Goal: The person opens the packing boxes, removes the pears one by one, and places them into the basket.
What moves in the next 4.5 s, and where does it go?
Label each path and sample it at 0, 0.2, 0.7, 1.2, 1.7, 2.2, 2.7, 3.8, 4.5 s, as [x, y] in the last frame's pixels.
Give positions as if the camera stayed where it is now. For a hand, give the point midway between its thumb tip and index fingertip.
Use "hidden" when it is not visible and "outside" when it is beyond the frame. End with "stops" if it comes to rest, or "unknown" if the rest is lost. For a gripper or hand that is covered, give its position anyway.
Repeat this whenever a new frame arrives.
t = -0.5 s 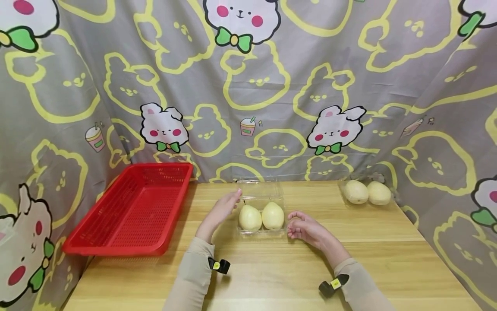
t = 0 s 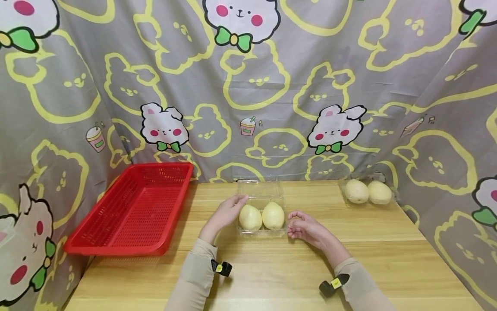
left hand: [247, 197] [251, 202] [256, 208] [256, 215] [257, 215] [258, 216] [256, 213] [253, 208] [251, 206]

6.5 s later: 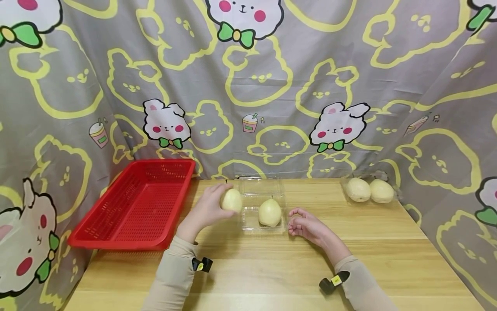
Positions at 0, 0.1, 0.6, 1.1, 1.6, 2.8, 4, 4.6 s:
pale yellow pear: [231, 201] [230, 200] [227, 197] [219, 193] [207, 189] [180, 176] [158, 173] [157, 176]
left hand: [234, 200] [233, 200] [230, 197] [222, 192] [211, 188] [182, 174] [158, 167] [158, 170]

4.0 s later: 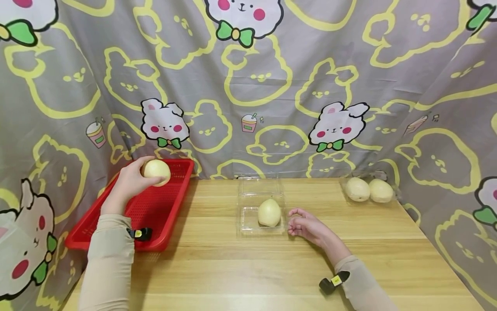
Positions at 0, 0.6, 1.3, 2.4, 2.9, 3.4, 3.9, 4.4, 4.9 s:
pale yellow pear: [157, 173] [156, 176] [157, 181] [165, 184] [164, 188] stops
left hand: [157, 167] [156, 170] [158, 176] [165, 180] [163, 185] stops

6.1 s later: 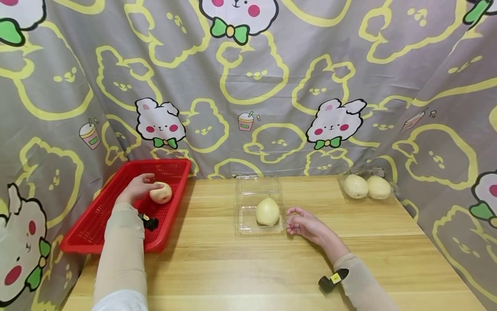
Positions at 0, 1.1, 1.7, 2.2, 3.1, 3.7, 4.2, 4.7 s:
left hand: [156, 181] [157, 162] [168, 160] [182, 165] [217, 173] [247, 183] [257, 192] [265, 200]

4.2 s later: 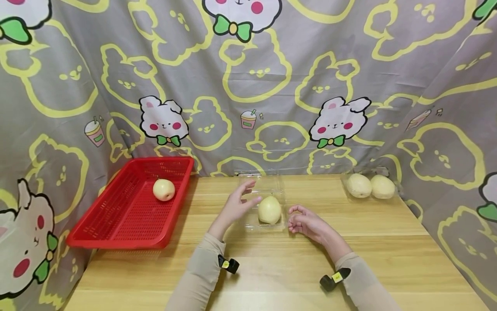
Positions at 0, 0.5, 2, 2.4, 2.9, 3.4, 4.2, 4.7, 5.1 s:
pale yellow pear: [269, 210] [269, 210] [270, 210] [271, 210] [272, 210] [271, 207] [267, 200] [262, 195] [260, 193]
left hand: [259, 190] [267, 198] [274, 207] [275, 208] [276, 209] [275, 206] [270, 199] [265, 195] [263, 192]

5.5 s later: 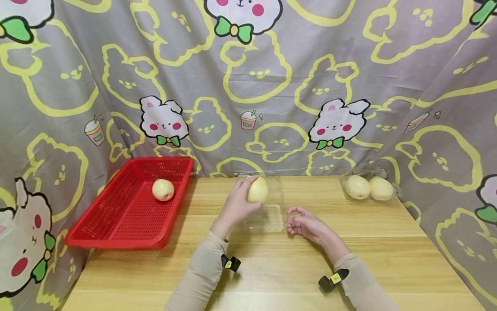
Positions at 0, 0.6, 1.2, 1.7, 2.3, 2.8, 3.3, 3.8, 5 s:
pale yellow pear: [257, 191] [252, 187] [248, 186] [243, 185] [238, 185] [230, 183] [220, 181] [205, 178] [162, 165]
left hand: [260, 190] [255, 187] [250, 187] [246, 185] [241, 186] [234, 183] [222, 181] [207, 178] [162, 163]
right hand: [290, 220] [290, 219] [291, 199] [289, 205] stops

